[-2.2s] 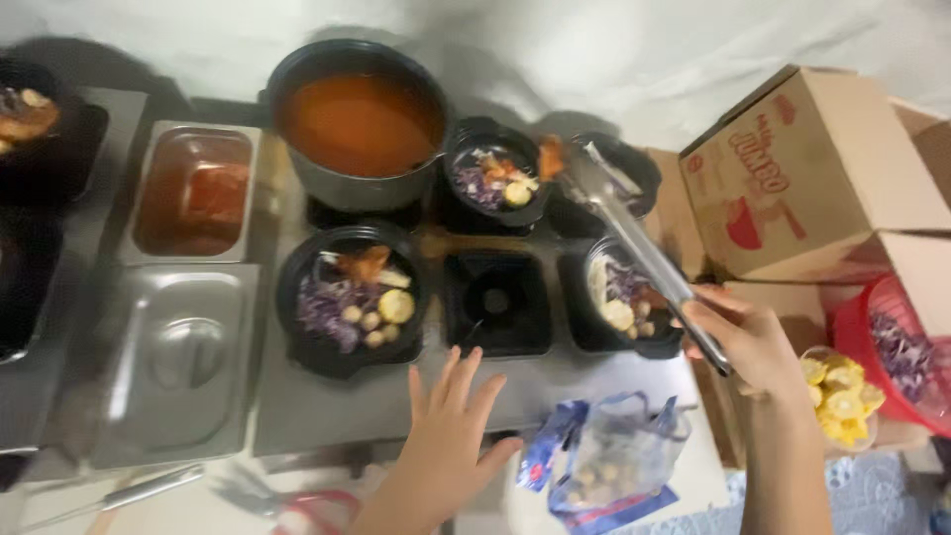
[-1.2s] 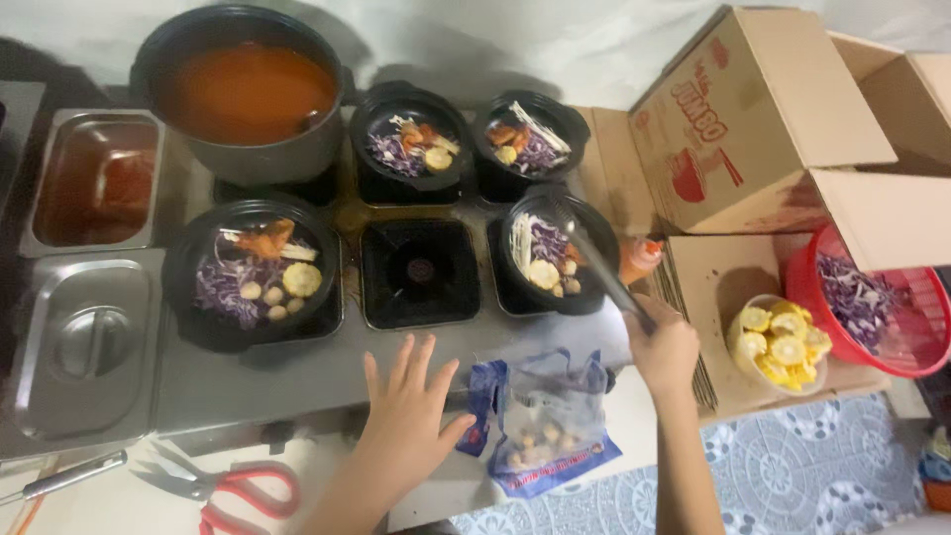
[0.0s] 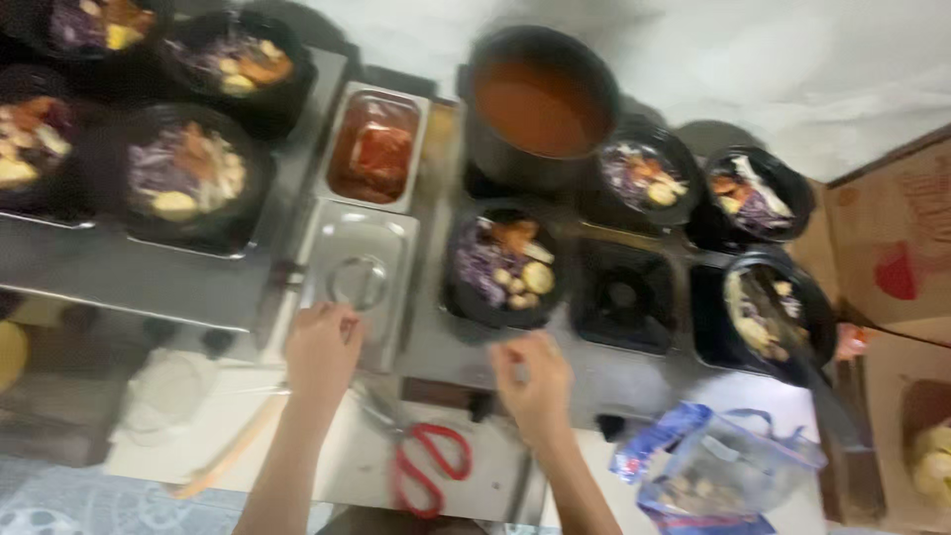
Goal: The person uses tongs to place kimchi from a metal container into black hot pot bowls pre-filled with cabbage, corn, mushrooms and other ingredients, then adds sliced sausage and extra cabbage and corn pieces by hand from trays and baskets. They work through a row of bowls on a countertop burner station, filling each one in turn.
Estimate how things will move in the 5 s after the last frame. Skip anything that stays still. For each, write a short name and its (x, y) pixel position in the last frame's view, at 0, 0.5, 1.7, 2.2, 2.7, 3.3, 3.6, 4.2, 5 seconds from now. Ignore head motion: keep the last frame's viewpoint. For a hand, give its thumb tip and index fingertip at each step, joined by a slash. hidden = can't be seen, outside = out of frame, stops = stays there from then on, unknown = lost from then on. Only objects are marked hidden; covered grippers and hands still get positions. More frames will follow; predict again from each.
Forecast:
steel pan lid: (357, 282) (368, 291) (389, 168) (352, 158) hidden hidden hidden hidden hidden
left hand: (361, 323)/(354, 320) (318, 320)/(315, 324) (339, 318)/(337, 306) (374, 367)/(406, 369) outside outside outside unknown
right hand: (500, 350)/(509, 353) (370, 302)/(388, 276) (396, 185)/(408, 161) (365, 420)/(417, 375) outside outside unknown

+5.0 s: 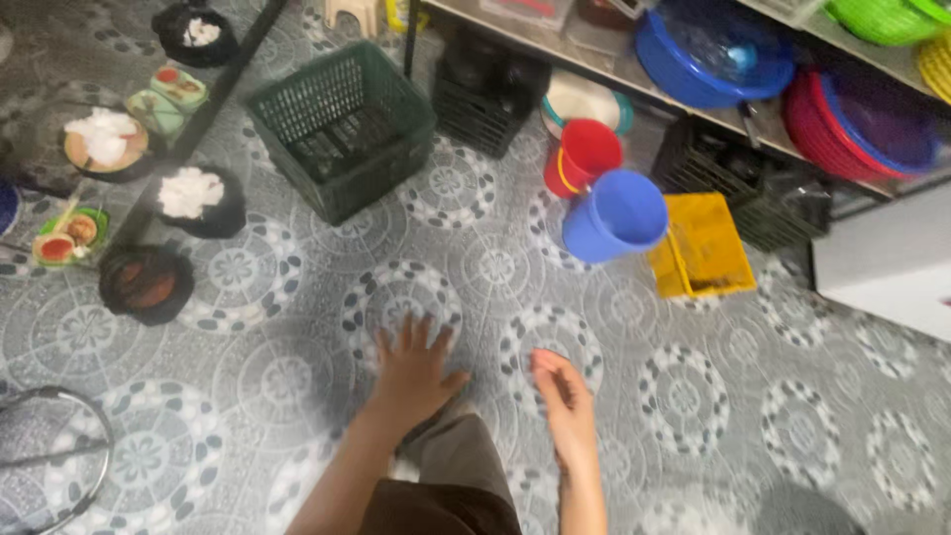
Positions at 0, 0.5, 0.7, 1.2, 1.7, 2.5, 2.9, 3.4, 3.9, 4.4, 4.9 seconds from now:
black hot pot bowl: hidden hidden hidden (454, 81) (459, 100) (453, 154) (431, 239) (301, 300) outside outside hidden
left hand: (464, 375)/(447, 327) (503, 175)/(482, 158) (487, 135)/(469, 125) (474, 121)/(459, 122) (475, 136)/(461, 142) (434, 177)/(429, 189) (399, 287)/(400, 288) (306, 373)/(315, 349) outside outside outside
right hand: (541, 369)/(538, 350) (536, 143)/(531, 146) (508, 118)/(506, 119) (476, 106)/(484, 120) (475, 102)/(474, 119) (479, 143)/(466, 164) (434, 211)/(439, 215) (314, 275)/(305, 264) outside outside unknown

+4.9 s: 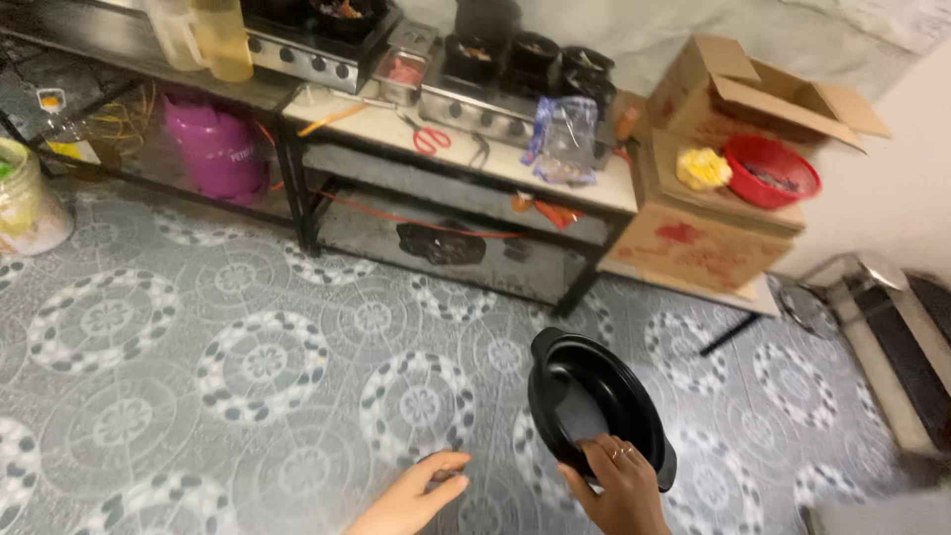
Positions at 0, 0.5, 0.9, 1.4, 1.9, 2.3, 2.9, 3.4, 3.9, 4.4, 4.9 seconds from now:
black hot pot bowl: (597, 412) (521, 212) (524, 122) (537, 99) (533, 104) (533, 92) (526, 83) stops
corn cob slice: hidden hidden hidden hidden hidden hidden hidden hidden hidden (690, 197) (700, 170)
left hand: (464, 478)/(469, 463) (445, 267)/(445, 264) (467, 191)/(466, 185) (468, 168)/(468, 165) (477, 149)/(477, 155) (485, 143)/(486, 148) (502, 165)/(506, 170) (578, 193)/(576, 197) (641, 237)/(638, 234) (685, 212)/(682, 197) (695, 187)/(692, 178)
right hand: (565, 466)/(586, 449) (530, 216)/(533, 216) (515, 150)/(524, 142) (513, 122)/(518, 110) (505, 122)/(511, 111) (506, 120)/(515, 104) (526, 136)/(536, 117) (589, 212)/(594, 210) (676, 254)/(679, 254) (718, 223)/(720, 221) (709, 193)/(712, 184)

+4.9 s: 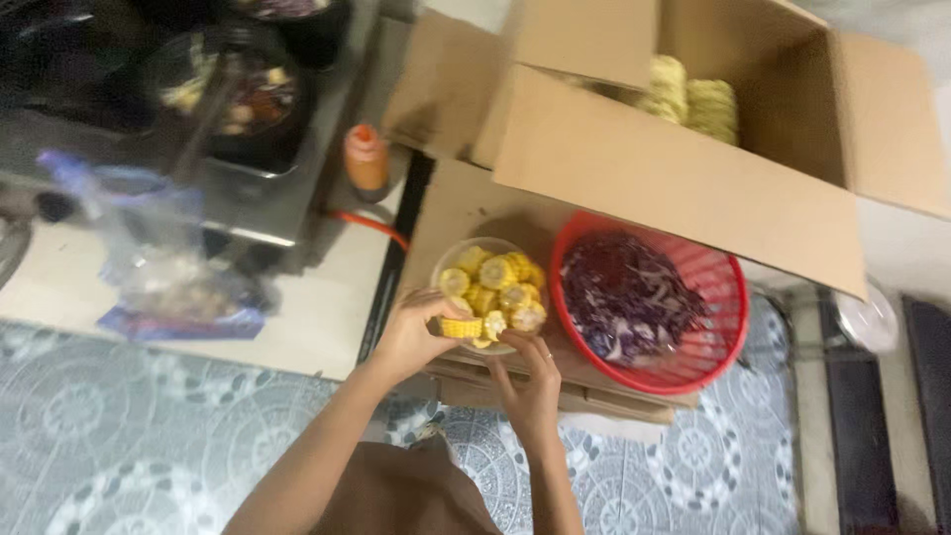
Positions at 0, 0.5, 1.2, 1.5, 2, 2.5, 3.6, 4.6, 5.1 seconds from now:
corn cob slice: (461, 327) (298, 371) outside (43, 53) (150, 114) (6, 32) stops
left hand: (468, 339)/(463, 321) (322, 383)/(316, 352) outside outside (54, 144)/(35, 107) (35, 177)/(32, 176) outside/(423, 462) (572, 357)/(570, 319) (556, 321)/(551, 306)
right hand: (493, 359)/(503, 337) (332, 379)/(340, 353) (28, 280)/outside (107, 73)/(95, 45) (175, 115)/(177, 107) (70, 116)/(87, 124) outside/(473, 495) (624, 327)/(638, 274) (611, 319)/(591, 297)

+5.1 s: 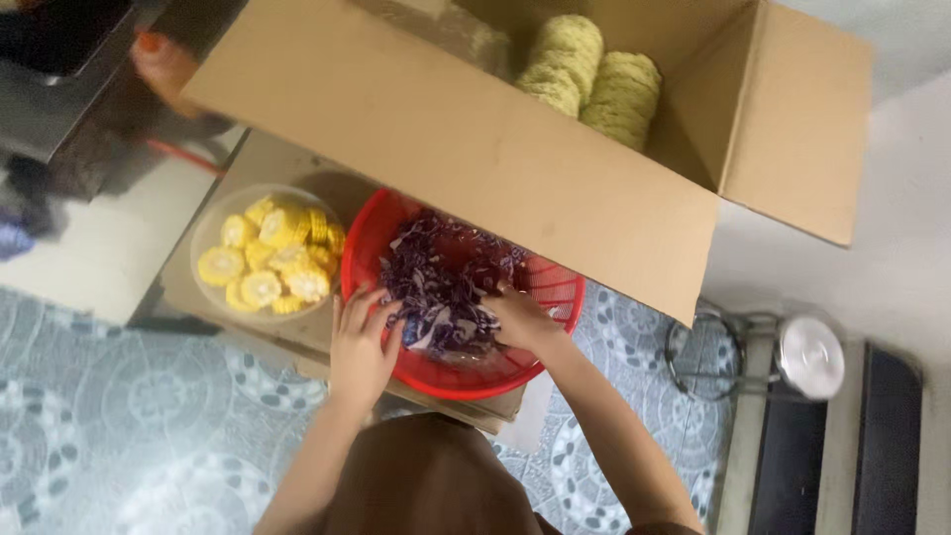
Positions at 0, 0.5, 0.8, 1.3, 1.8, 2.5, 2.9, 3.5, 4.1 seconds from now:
handful of shredded purple cabbage: (490, 285) (466, 255) (456, 241) (436, 206) (125, 269) outside outside outside outside
left hand: (400, 324)/(396, 305) (407, 331)/(396, 317) (389, 332)/(382, 323) (350, 335)/(354, 325) (136, 318)/(197, 299) outside outside outside outside
right hand: (500, 330)/(484, 302) (471, 273)/(463, 243) (462, 258)/(455, 228) (449, 234)/(440, 192) (168, 262)/(151, 235) outside outside (16, 0)/outside outside

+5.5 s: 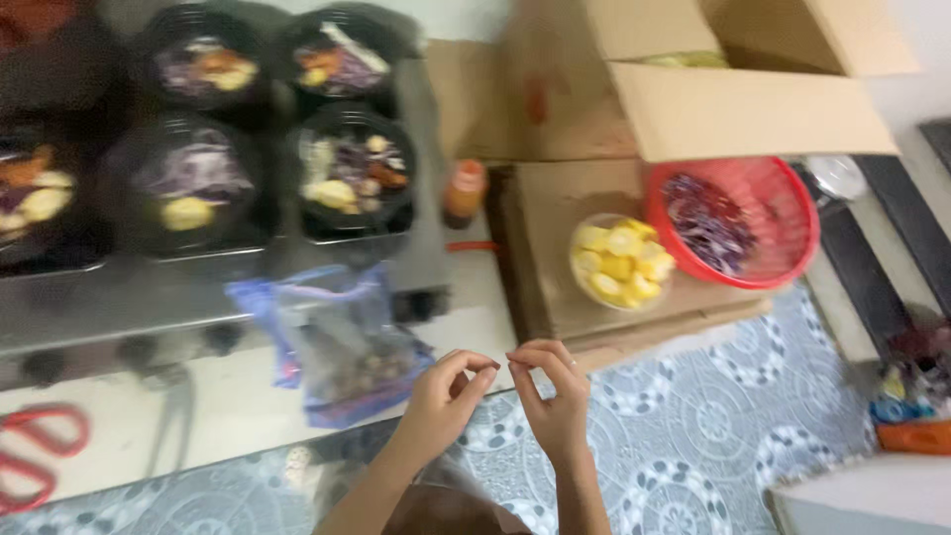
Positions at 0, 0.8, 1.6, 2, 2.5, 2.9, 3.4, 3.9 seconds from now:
small handful of shredded purple cabbage: hidden hidden (676, 239) (703, 219) (724, 225) (644, 292) (526, 391) (337, 306)
left hand: (492, 375)/(493, 372) (684, 316)/(675, 309) (689, 255)/(674, 248) (675, 233)/(655, 231) (675, 226)/(694, 212) (630, 298)/(629, 278) (483, 410)/(501, 390) (296, 331)/(299, 313)
right hand: (515, 364)/(517, 356) (734, 308)/(736, 295) (688, 240)/(684, 227) (718, 214)/(715, 206) (742, 233)/(736, 218) (649, 307)/(642, 291) (531, 401)/(519, 384) (329, 301)/(336, 290)

